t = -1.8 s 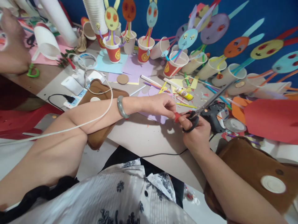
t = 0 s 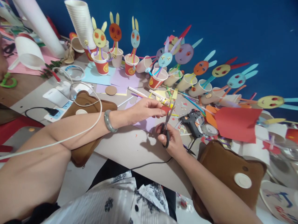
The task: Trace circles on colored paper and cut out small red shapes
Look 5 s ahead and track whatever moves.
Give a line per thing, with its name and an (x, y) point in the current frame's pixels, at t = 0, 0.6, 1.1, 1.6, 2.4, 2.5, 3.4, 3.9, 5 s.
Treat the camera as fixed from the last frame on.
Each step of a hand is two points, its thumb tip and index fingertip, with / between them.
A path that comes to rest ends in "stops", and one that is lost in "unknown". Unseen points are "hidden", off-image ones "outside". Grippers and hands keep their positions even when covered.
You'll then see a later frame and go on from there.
right hand: (157, 134)/(159, 133) (157, 135)/(159, 136) (157, 134)/(160, 136) (158, 135)/(161, 137) stops

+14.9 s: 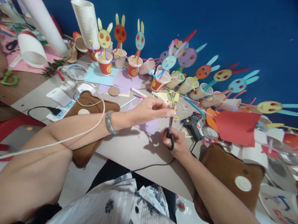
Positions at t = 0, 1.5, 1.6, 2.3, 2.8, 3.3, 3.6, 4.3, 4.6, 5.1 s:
left hand: (178, 109)/(165, 116) (170, 115)/(159, 115) (170, 115)/(159, 114) (169, 114)/(159, 115) (169, 113)/(160, 114) (169, 112)/(160, 114) (169, 110)/(162, 115) (170, 116)/(159, 116) stops

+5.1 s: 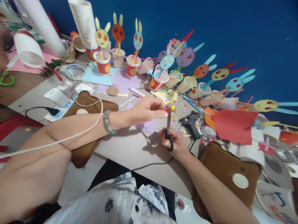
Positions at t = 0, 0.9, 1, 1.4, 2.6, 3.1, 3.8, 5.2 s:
small red paper piece: (168, 111) (167, 111) (167, 110) (167, 109) (168, 108) (169, 110) (169, 111) (115, 129)
left hand: (169, 115)/(157, 114) (168, 114)/(156, 113) (168, 113)/(156, 113) (167, 111)/(156, 112) (169, 111)/(159, 113) (171, 113)/(158, 114) (170, 114)/(159, 114) (146, 125)/(145, 123)
right hand: (163, 142)/(165, 142) (163, 142)/(165, 142) (163, 142)/(165, 142) (163, 142)/(164, 142) (163, 142)/(164, 142) (164, 142)/(164, 142) (164, 142)/(165, 142) (170, 141)/(163, 141)

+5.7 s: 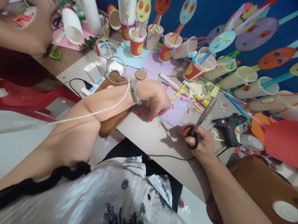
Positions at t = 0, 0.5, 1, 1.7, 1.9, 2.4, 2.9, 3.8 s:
black-handled scissors: (196, 128) (197, 126) (201, 125) (224, 122) (219, 123) (217, 123) (234, 123) (204, 125)
small red paper piece: (150, 119) (146, 118) (158, 121) (201, 118) (201, 119) (201, 122) (208, 117) (214, 110)
left hand: (145, 116)/(149, 117) (144, 115)/(150, 117) (154, 119)/(159, 117) (199, 118)/(195, 119) (197, 120)/(193, 122) (200, 124)/(197, 123) (208, 118)/(202, 118) (215, 112)/(206, 111)
right hand: (185, 138)/(185, 136) (185, 135)/(185, 135) (187, 133)/(186, 134) (202, 120)/(198, 122) (197, 121)/(197, 123) (193, 124)/(195, 126) (210, 127)/(201, 128) (197, 142)/(189, 137)

